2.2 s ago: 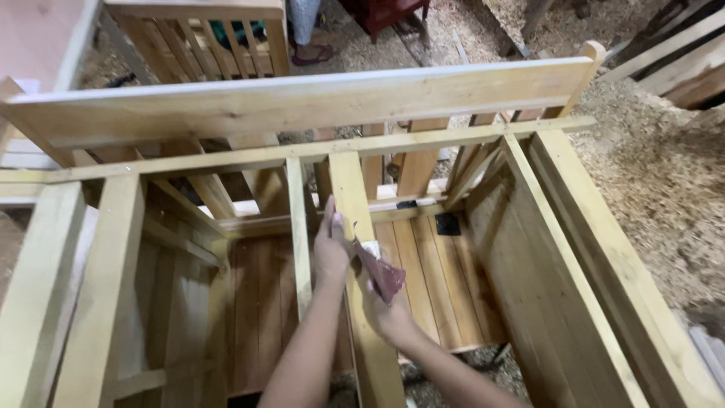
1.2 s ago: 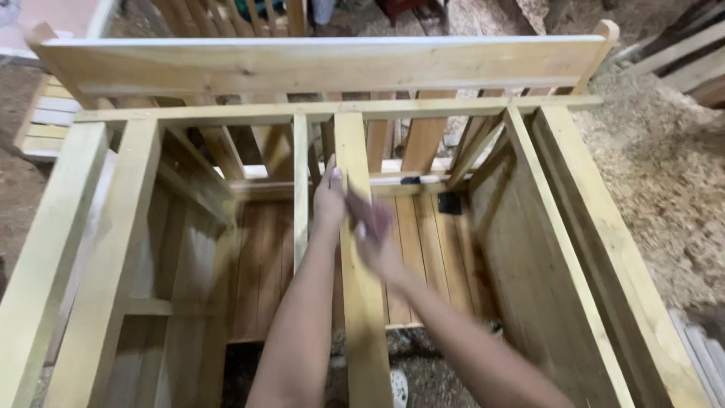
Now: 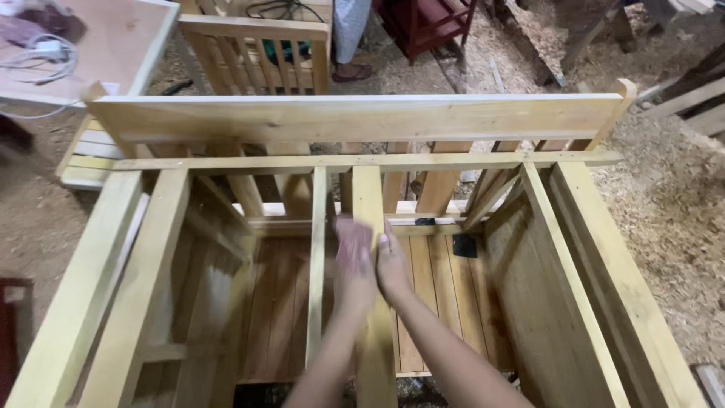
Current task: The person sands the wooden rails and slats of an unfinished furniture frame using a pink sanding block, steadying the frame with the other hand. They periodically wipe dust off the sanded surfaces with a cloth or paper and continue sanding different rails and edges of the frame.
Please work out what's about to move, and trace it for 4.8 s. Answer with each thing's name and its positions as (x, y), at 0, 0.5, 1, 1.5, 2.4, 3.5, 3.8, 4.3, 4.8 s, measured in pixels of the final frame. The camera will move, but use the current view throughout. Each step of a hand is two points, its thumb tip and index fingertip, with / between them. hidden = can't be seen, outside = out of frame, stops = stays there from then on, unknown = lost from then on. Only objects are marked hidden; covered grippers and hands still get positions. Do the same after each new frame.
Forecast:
maroon sandpaper sheet with white printed back: (352, 244) (356, 236) (359, 217) (352, 208) (349, 213) (351, 263) (351, 180) (351, 297) (360, 404)
left hand: (365, 250)/(356, 232) (363, 235)/(356, 217) (366, 221)/(357, 210) (363, 215)/(356, 215) (359, 219)/(357, 201) (362, 266)/(355, 245) (365, 186)/(356, 185) (364, 298)/(352, 280) (372, 400)/(367, 373)
right hand: (382, 234)/(385, 218) (382, 239)/(386, 221) (382, 240)/(387, 222) (380, 239)/(388, 222) (375, 243)/(387, 216) (380, 238)/(384, 214) (382, 238)/(385, 216) (378, 259)/(381, 239) (390, 359)/(397, 328)

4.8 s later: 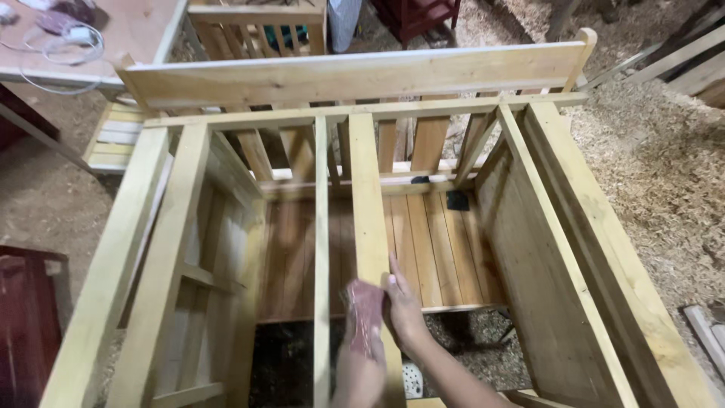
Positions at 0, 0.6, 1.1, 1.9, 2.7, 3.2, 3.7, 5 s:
maroon sandpaper sheet with white printed back: (364, 315) (362, 329) (368, 281) (378, 374) (363, 268) (337, 326) (334, 310) (345, 291)
left hand: (373, 308)/(369, 293) (380, 319)/(369, 289) (379, 291)/(373, 273) outside/(390, 360) (371, 289)/(370, 289) (396, 333)/(379, 327) (389, 316)/(377, 296) (397, 305)/(392, 289)
right hand: (388, 278)/(394, 258) (394, 291)/(399, 265) (394, 284)/(398, 261) (416, 398)/(428, 349) (420, 385)/(430, 346) (418, 388)/(428, 351) (422, 382)/(427, 341) (435, 373)/(441, 327)

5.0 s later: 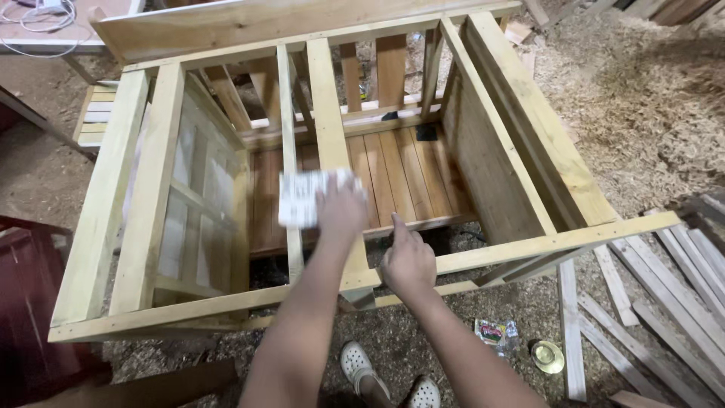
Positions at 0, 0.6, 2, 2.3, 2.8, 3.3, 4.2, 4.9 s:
maroon sandpaper sheet with white printed back: (316, 197) (312, 185) (315, 114) (317, 187) (317, 199) (318, 209) (316, 138) (322, 190)
left hand: (362, 204)/(358, 194) (357, 187)/(351, 180) (336, 116)/(332, 108) (340, 183)/(338, 169) (341, 198)/(338, 183) (340, 209)/(342, 192) (344, 145)/(344, 131) (347, 200)/(350, 181)
right hand: (396, 249)/(399, 214) (396, 249)/(398, 219) (351, 178)/(361, 158) (355, 179)/(364, 170) (358, 182)/(362, 179) (356, 213)/(365, 202) (344, 220)/(367, 192) (323, 236)/(366, 191)

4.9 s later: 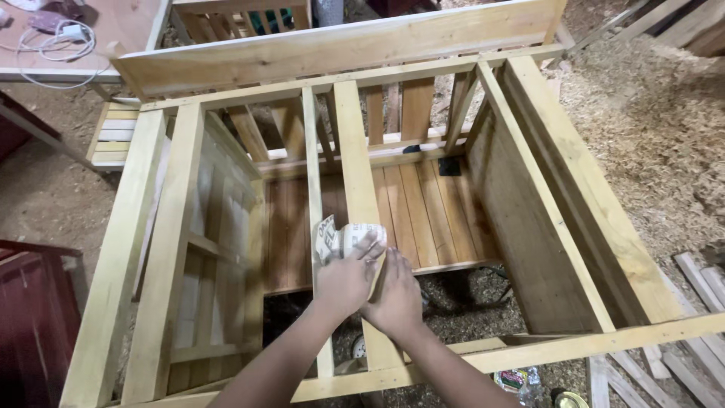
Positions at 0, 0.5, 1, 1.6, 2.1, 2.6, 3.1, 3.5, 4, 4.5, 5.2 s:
maroon sandpaper sheet with white printed back: (347, 241) (349, 250) (343, 249) (343, 229) (360, 218) (345, 145) (335, 137) (334, 156) (330, 155) (329, 156) (325, 133)
left hand: (374, 254)/(377, 233) (379, 270)/(383, 254) (385, 263)/(388, 249) (381, 247)/(388, 240) (380, 227)/(378, 213) (364, 152)/(355, 144) (350, 146)/(352, 139) (342, 172)/(346, 165) (342, 163)/(343, 158) (343, 165)/(343, 155) (349, 129)/(348, 116)
right hand: (348, 296)/(395, 247) (359, 283)/(395, 249) (360, 282)/(394, 255) (354, 295)/(403, 256) (390, 241)/(413, 231) (364, 216)/(388, 188) (358, 225)/(381, 170) (349, 235)/(360, 165) (350, 241)/(354, 167) (348, 242)/(353, 167) (401, 143)/(402, 91)

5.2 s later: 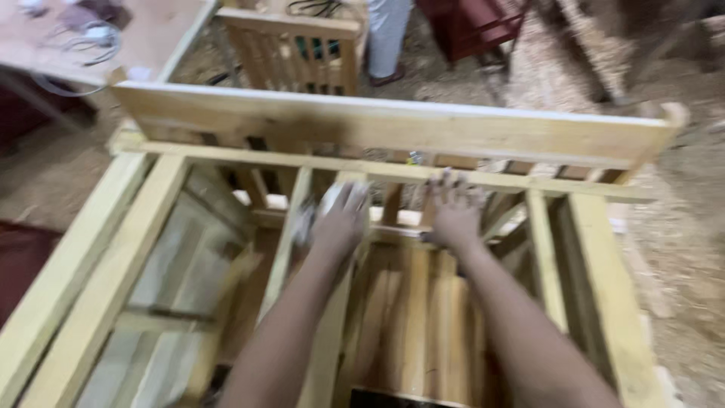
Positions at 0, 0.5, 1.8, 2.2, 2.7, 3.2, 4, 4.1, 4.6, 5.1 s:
maroon sandpaper sheet with white printed back: (331, 206) (322, 229) (337, 205) (336, 181) (337, 183) (311, 294) (319, 319) (328, 263) outside (320, 353)
left hand: (359, 210)/(363, 190) (360, 233)/(362, 209) (360, 216)/(358, 199) (350, 194)/(347, 179) (350, 199)/(352, 181) (341, 301)/(344, 275) (351, 337)/(360, 311) (364, 277)/(371, 254) outside (359, 381)/(370, 342)
right hand: (420, 235)/(436, 175) (424, 234)/(434, 177) (429, 229)/(437, 175) (431, 228)/(439, 175) (439, 222)/(440, 175) (423, 218)/(432, 170) (380, 303)/(383, 276) (386, 320)/(391, 291) (391, 370)/(401, 341) outside

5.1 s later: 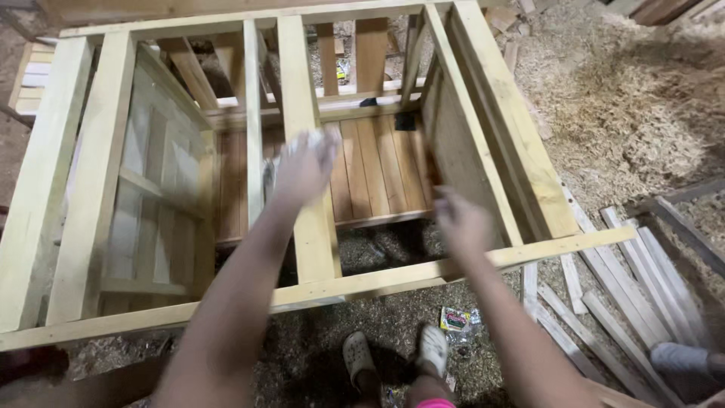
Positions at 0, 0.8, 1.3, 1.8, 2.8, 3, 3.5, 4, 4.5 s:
maroon sandpaper sheet with white printed back: (298, 155) (232, 290) (252, 299) (321, 255) (444, 234) (458, 222) (456, 217) (439, 244) (524, 200)
left hand: (332, 162)/(333, 143) (301, 289)/(300, 266) (333, 283)/(327, 267) (376, 281)/(384, 249) (498, 259)/(504, 233) (507, 249)/(503, 234) (511, 251)/(514, 232) (484, 270)/(507, 248) (571, 254)/(575, 225)
right hand: (445, 210)/(444, 195) (498, 222)/(499, 219) (480, 231)/(488, 213) (511, 254)/(506, 231) (537, 252)/(548, 221) (538, 255)/(548, 227) (539, 255)/(549, 228) (561, 243)/(591, 217) (582, 240)/(594, 231)

